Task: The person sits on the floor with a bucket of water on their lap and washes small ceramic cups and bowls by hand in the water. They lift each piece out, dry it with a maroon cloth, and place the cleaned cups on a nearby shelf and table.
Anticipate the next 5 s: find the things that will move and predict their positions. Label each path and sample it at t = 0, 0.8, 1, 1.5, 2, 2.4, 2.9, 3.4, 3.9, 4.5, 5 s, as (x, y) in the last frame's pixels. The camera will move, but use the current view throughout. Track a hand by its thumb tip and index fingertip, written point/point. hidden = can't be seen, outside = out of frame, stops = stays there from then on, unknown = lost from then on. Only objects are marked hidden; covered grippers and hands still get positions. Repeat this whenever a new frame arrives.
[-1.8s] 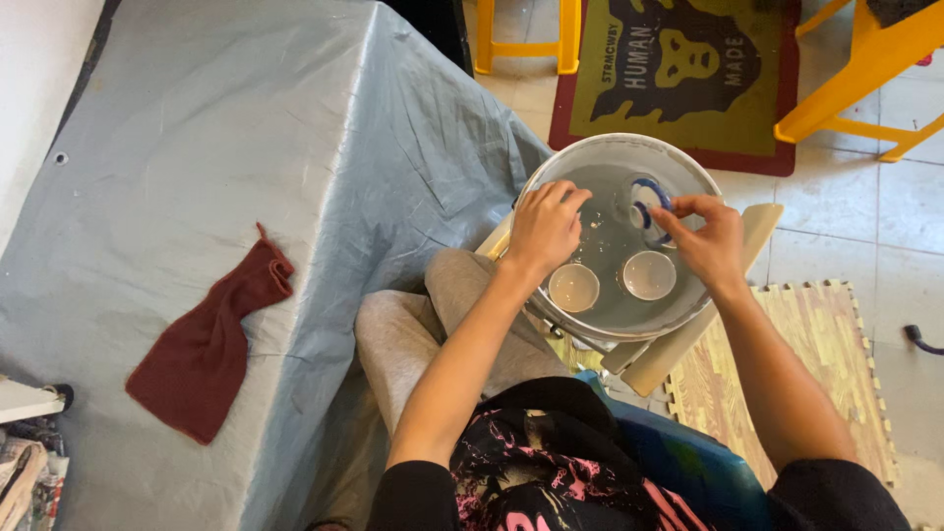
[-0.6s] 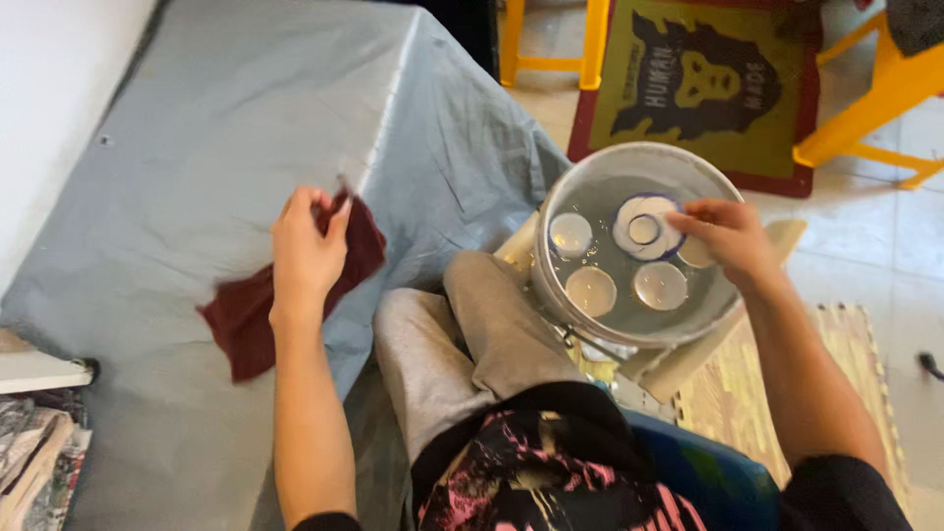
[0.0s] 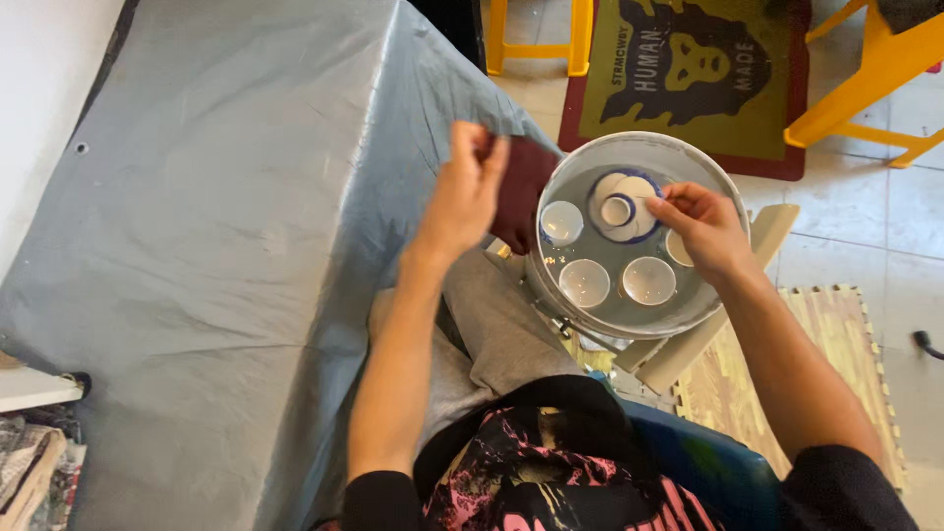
maroon cloth: (519, 189) (506, 217) (455, 244) (453, 244) (400, 257) (434, 254) (413, 255) (450, 271) (444, 287) (450, 312) (441, 302)
blue-rimmed white bowl: (624, 207) (514, 243) (480, 255) (474, 255) (469, 255) (465, 255) (444, 278) (457, 289) (470, 300) (480, 323) (471, 313)
left hand: (506, 140)/(490, 135) (451, 196)/(479, 164) (430, 224)/(453, 184) (401, 237)/(425, 196) (378, 252)/(392, 197) (421, 245)/(422, 222) (387, 255)/(399, 243) (447, 270)/(423, 249) (421, 269)/(428, 266) (443, 289)/(452, 277) (435, 282)/(435, 263)
right hand: (655, 201)/(655, 200) (482, 263)/(477, 237) (474, 233)/(457, 228) (438, 223)/(419, 199) (498, 204)/(481, 199) (456, 263)/(456, 221) (471, 257)/(457, 236) (467, 265)/(472, 235) (452, 265)/(466, 257) (459, 278)/(475, 275) (454, 271)/(469, 265)

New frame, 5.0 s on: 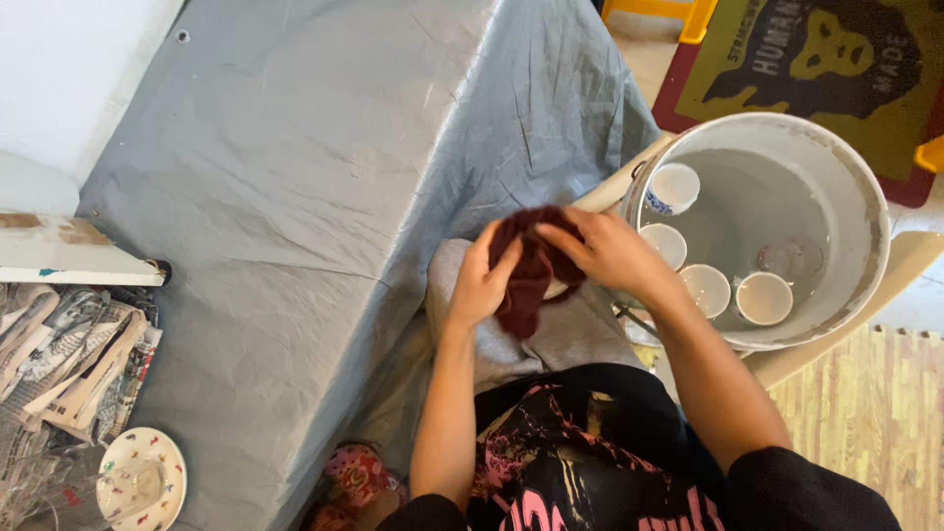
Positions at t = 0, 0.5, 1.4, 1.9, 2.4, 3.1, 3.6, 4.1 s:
maroon cloth: (531, 265) (527, 241) (533, 246) (514, 228) (503, 221) (500, 254) (461, 258) (452, 203)
blue-rimmed white bowl: (552, 283) hidden hidden hidden (505, 222) (528, 262) (543, 240) (454, 251)
left hand: (520, 243)/(523, 222) (497, 220)/(507, 220) (510, 226)/(507, 212) (505, 223)/(499, 194) (465, 219)/(497, 192) (476, 236)/(487, 229) (408, 264)/(443, 223) (430, 253)/(458, 229)
right hand: (546, 236)/(560, 232) (534, 239)/(547, 222) (537, 246)/(544, 215) (529, 236)/(526, 203) (582, 231)/(538, 227) (537, 260)/(539, 241) (580, 227)/(569, 232) (490, 297)/(473, 264)

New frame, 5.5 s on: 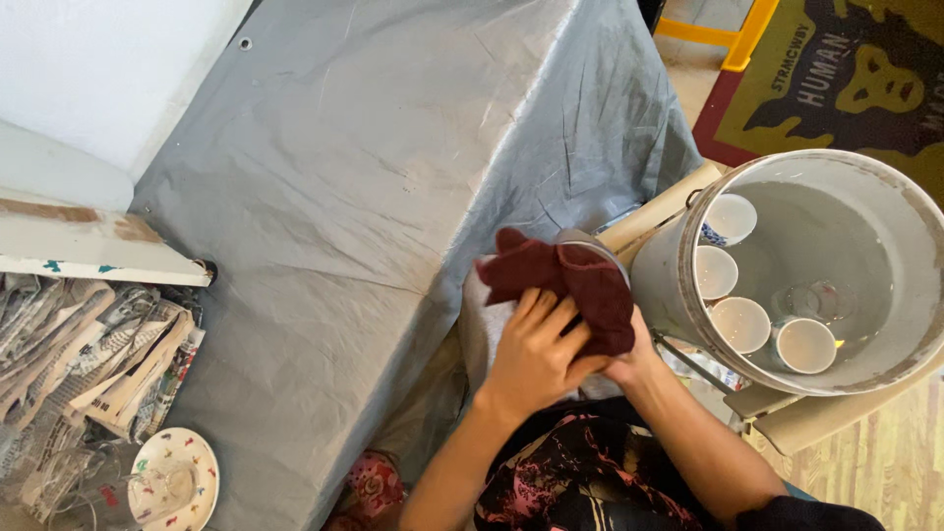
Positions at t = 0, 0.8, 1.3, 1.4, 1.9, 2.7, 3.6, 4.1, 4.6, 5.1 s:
maroon cloth: (563, 283) (565, 284) (518, 283) (523, 274) (526, 314) (522, 301) (487, 308) (400, 362) (286, 313) (305, 346)
blue-rimmed white bowl: hidden hidden (595, 279) (586, 282) (592, 305) (556, 295) (505, 300) (411, 352) (275, 274) (227, 210)
left hand: (612, 361)/(591, 320) (597, 340)/(587, 303) (503, 285)/(505, 300) (501, 296)/(517, 292) (529, 348)/(537, 310) (530, 287)/(526, 261) (480, 288)/(482, 269) (407, 328)/(399, 306) (292, 288)/(278, 290) (290, 302)/(273, 320)
right hand: (603, 285)/(564, 269) (593, 280)/(556, 258) (623, 275)/(591, 263) (618, 268)/(582, 259) (599, 270)/(562, 283) (578, 275)/(554, 291) (523, 288)/(525, 293) (419, 315)/(421, 308) (320, 258)/(331, 253) (251, 194)/(262, 201)

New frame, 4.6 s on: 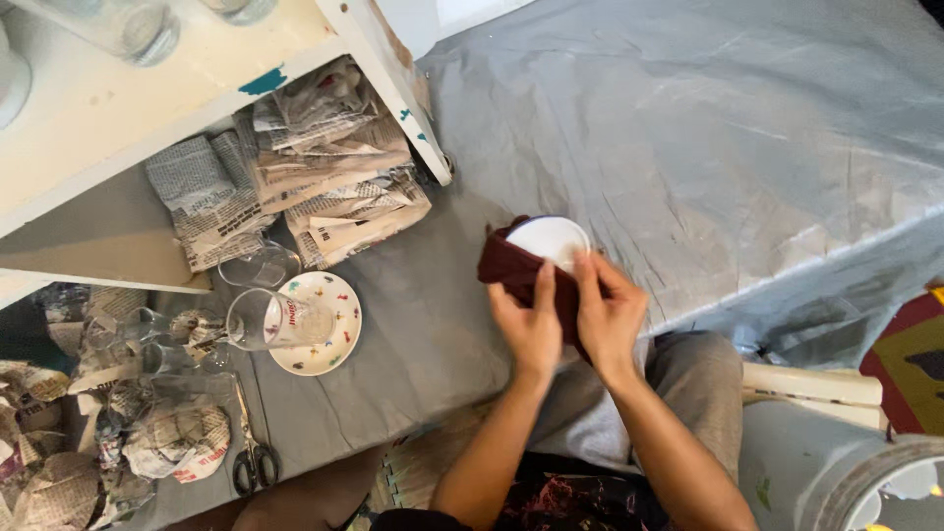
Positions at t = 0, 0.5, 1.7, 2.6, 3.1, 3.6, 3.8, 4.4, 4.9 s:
maroon cloth: (519, 276) (512, 313) outside outside outside outside outside outside outside
blue-rimmed white bowl: (549, 246) (500, 132) stops
left hand: (545, 263)/(523, 250) (528, 269)/(497, 269) outside outside outside outside outside outside outside
right hand: (581, 253)/(582, 250) (527, 131)/(523, 138) outside outside outside outside outside outside outside

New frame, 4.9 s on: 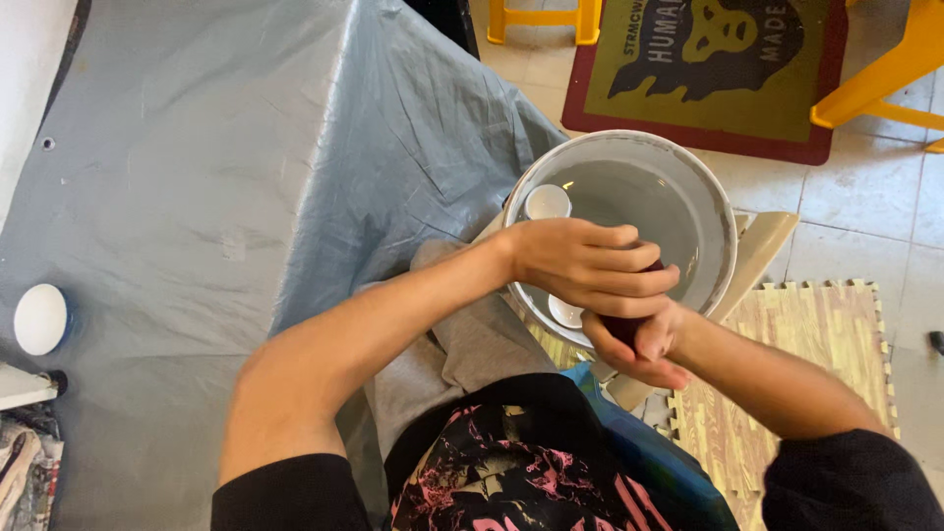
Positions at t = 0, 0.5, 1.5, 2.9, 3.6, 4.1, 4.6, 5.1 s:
maroon cloth: (627, 313) (627, 268) (628, 200) (619, 167) (713, 195) (532, 182) (487, 216) (432, 252)
left hand: (632, 295)/(665, 290) (652, 229)/(638, 213) (610, 214)/(612, 209) (618, 190)/(612, 180) (567, 240)/(584, 218) (499, 168)/(538, 162) (478, 242)/(490, 219) (402, 257)/(421, 260)
right hand: (649, 346)/(626, 350) (644, 286)/(659, 278) (641, 206)/(645, 184) (644, 164)/(650, 147) (658, 239)/(651, 196) (553, 227)/(574, 138) (497, 207)/(495, 169) (446, 225)/(421, 208)

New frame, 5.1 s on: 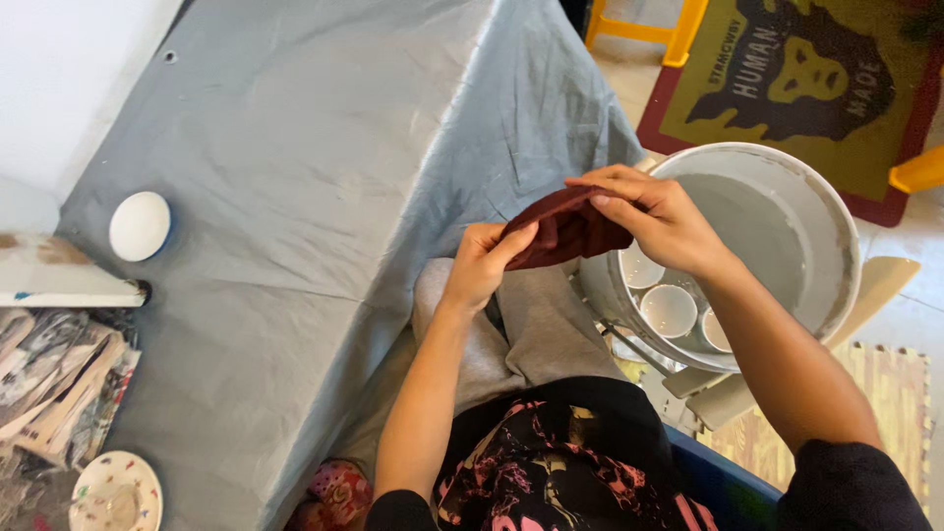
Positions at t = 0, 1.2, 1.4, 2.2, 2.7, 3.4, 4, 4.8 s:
maroon cloth: (566, 229) (546, 203) (546, 225) (491, 208) (374, 188) (363, 193) (362, 214) (362, 214)
white cup with blue pattern: (652, 213) (652, 213) (652, 213) (652, 213) (652, 213) (652, 213) (652, 213) (688, 213)
left hand: (527, 228)/(541, 236) (474, 277)/(469, 226) (452, 294)/(453, 228) (378, 245)/(358, 207) (233, 250)/(210, 239) (375, 240)/(344, 204) (644, 234)/(669, 215) (680, 229)/(676, 176)
right hand: (598, 202)/(574, 180) (644, 108)/(596, 140) (656, 128)/(630, 154) (616, 182)/(605, 137) (402, 73)/(398, 24) (409, 132)/(377, 149) (714, 226)/(711, 209) (686, 232)/(685, 214)

